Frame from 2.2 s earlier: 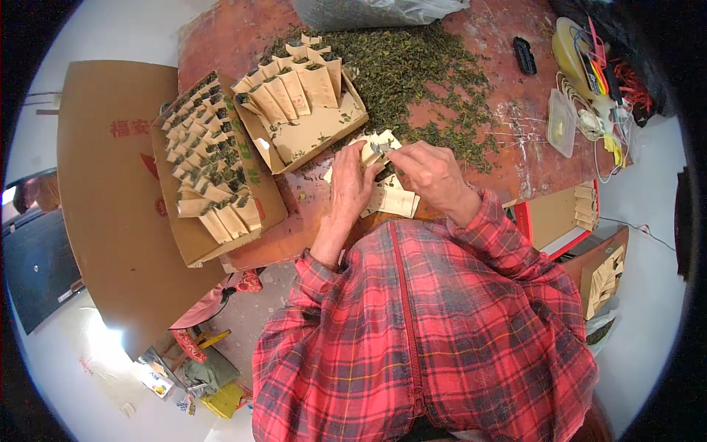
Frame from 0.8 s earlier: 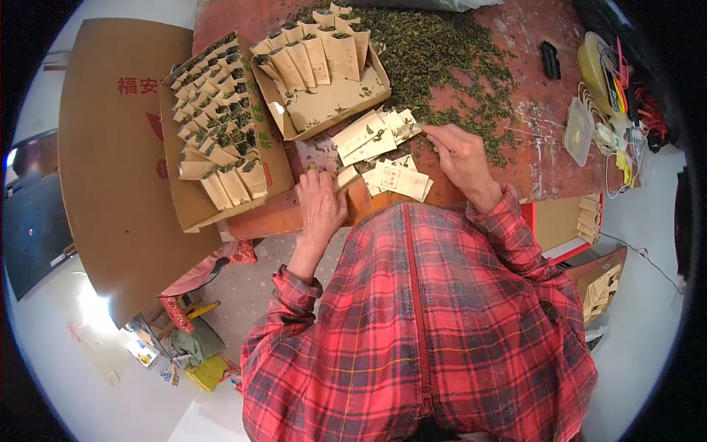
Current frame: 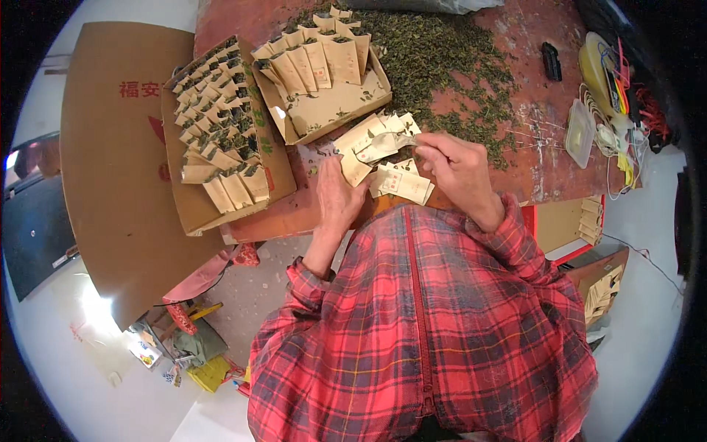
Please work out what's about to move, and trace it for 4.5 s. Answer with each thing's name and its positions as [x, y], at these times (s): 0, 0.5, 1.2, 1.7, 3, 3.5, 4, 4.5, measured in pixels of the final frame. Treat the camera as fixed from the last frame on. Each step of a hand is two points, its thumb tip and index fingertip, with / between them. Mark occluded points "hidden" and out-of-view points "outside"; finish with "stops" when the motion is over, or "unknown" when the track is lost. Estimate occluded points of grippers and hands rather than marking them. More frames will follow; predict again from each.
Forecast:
small kraft paper pouch: [355, 167] [363, 156] [368, 157] [374, 157] [382, 149] stops
left hand: [371, 177]/[344, 159] [373, 169]/[349, 148] [377, 171]/[354, 148] [387, 173]/[361, 146] [386, 157]/[374, 147] stops
right hand: [424, 146]/[419, 137] [420, 150]/[416, 140] [416, 152]/[414, 145] [416, 157]/[409, 145] [418, 159]/[404, 146] [421, 155]/[410, 144] [419, 146]/[410, 135] [427, 145]/[416, 132]

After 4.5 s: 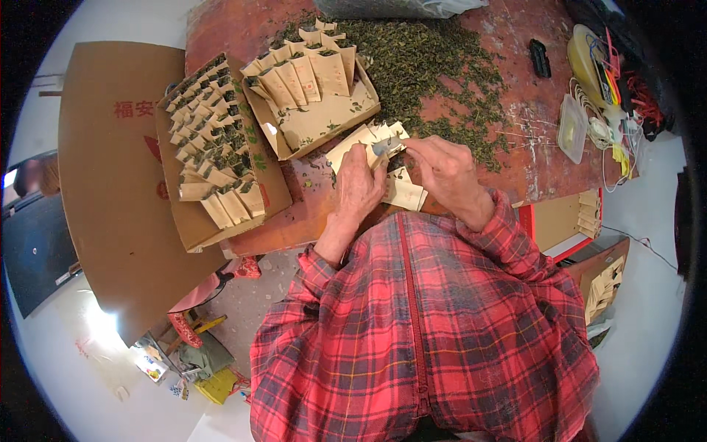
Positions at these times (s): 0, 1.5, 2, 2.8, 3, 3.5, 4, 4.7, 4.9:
clear plastic spoon: [392, 145] [413, 105] [431, 99] [421, 98] [424, 99] [430, 110] [420, 114] [419, 105] [450, 94]
small kraft paper pouch: [377, 155] [383, 151] [381, 151] [387, 140] [390, 135] [394, 129] stops
left hand: [381, 163]/[365, 158] [388, 161]/[372, 153] [387, 160]/[370, 151] [392, 150]/[377, 138] [394, 144]/[378, 134] [397, 140]/[385, 131] [404, 141]/[387, 129] stops
right hand: [418, 153]/[406, 142] [423, 103]/[422, 101] [444, 97]/[444, 94] [435, 93]/[429, 94] [441, 95]/[435, 95] [445, 106]/[440, 107] [436, 117]/[433, 109] [442, 123]/[434, 110] [465, 96]/[460, 88]

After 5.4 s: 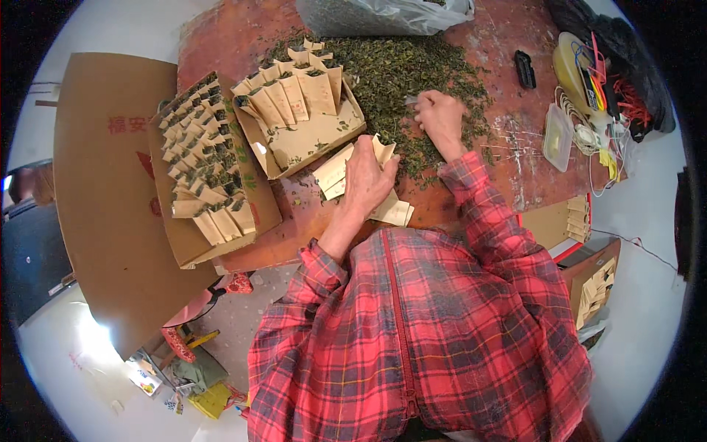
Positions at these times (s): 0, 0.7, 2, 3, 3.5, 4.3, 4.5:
clear plastic spoon: [412, 101] [416, 106] [407, 130] [407, 120] [414, 113] [407, 118] [408, 121]
small kraft paper pouch: [382, 151] [383, 146] [388, 146] [400, 130] stops
left hand: [393, 158]/[373, 147] [393, 155]/[373, 142] [397, 150]/[382, 133] [404, 136]/[389, 108] [403, 141]/[389, 114] stops
right hand: [423, 96]/[419, 98] [433, 102]/[427, 102] [420, 138]/[415, 129] [430, 139]/[418, 123] [441, 132]/[429, 115] [430, 137]/[416, 124] [429, 140]/[414, 125]

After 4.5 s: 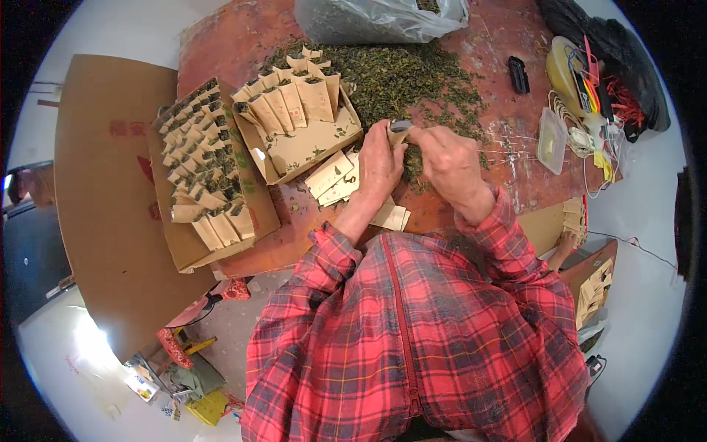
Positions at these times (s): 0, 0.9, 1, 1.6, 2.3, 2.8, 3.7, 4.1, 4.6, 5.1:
clear plastic spoon: [404, 126] [418, 133] [418, 136] [415, 138] [417, 145] [414, 150] [411, 151] [391, 151] stops
small kraft paper pouch: [397, 136] [311, 107] [323, 105] [335, 102] [337, 108] stops
small kraft paper pouch: [328, 173] [328, 173] [328, 173] [328, 173] [335, 169] [342, 168] [348, 173] [354, 168] stops
left hand: [401, 143]/[386, 120] [330, 113]/[305, 106] [337, 111]/[313, 104] [342, 111]/[316, 96] [333, 195]/[312, 167] [348, 187]/[326, 163] [355, 191]/[337, 158] stops
right hand: [425, 144]/[411, 130] [444, 146]/[436, 134] [441, 147]/[435, 137] [438, 148]/[431, 137] [438, 152]/[432, 142] [436, 156]/[429, 147] [433, 155]/[428, 146] [416, 154]/[411, 144] [408, 156]/[404, 147] [409, 155]/[406, 147]

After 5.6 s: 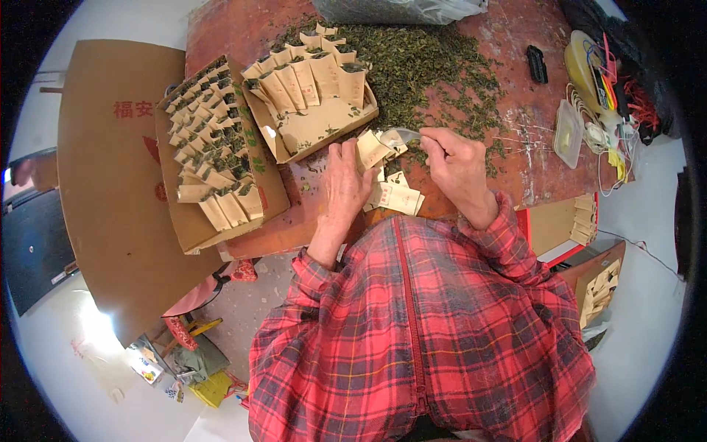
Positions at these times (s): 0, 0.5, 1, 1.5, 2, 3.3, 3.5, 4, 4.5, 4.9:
clear plastic spoon: [407, 136] [406, 139] [394, 143] [392, 143] [395, 144] [451, 87] [432, 83] [422, 89] [425, 95] [431, 101]
small kraft paper pouch: [372, 149] [373, 151] [387, 148] [386, 146] [388, 145] [381, 154] [384, 153] [387, 152] [388, 149] [387, 141]
left hand: [372, 171]/[354, 141] [374, 175]/[355, 143] [380, 165]/[366, 142] [385, 161]/[371, 138] [389, 162]/[375, 141] [386, 169]/[372, 146] [390, 167]/[376, 144] [393, 165]/[377, 142] [396, 163]/[378, 138] [394, 156]/[378, 133]
right hand: [425, 138]/[423, 129] [426, 141]/[423, 133] [417, 153]/[405, 143] [421, 153]/[402, 145] [430, 148]/[411, 141] [466, 89]/[464, 87] [445, 82]/[443, 79] [434, 91]/[428, 89] [439, 93]/[432, 93] [446, 97]/[440, 97]

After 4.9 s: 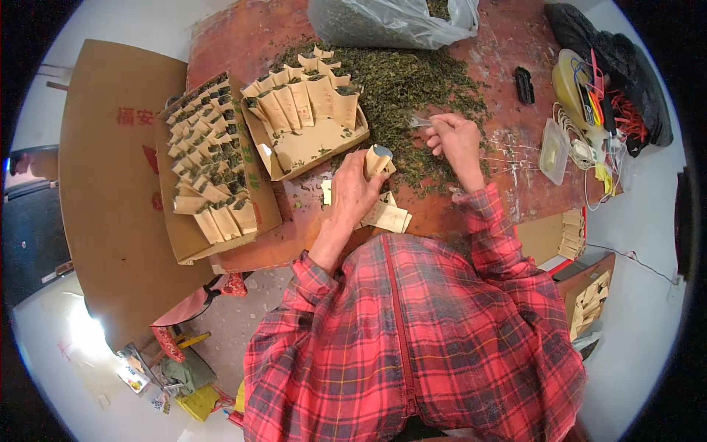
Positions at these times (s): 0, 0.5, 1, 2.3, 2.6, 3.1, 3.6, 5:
clear plastic spoon: [420, 123] [416, 136] [400, 141] [405, 127] [406, 128] [411, 127] [413, 134] [400, 134]
right hand: [434, 119]/[429, 119] [434, 134]/[427, 131] [416, 146]/[412, 139] [414, 126]/[411, 125] [417, 124]/[412, 124] [426, 122]/[419, 123] [428, 132]/[421, 130] [422, 149]/[414, 136]

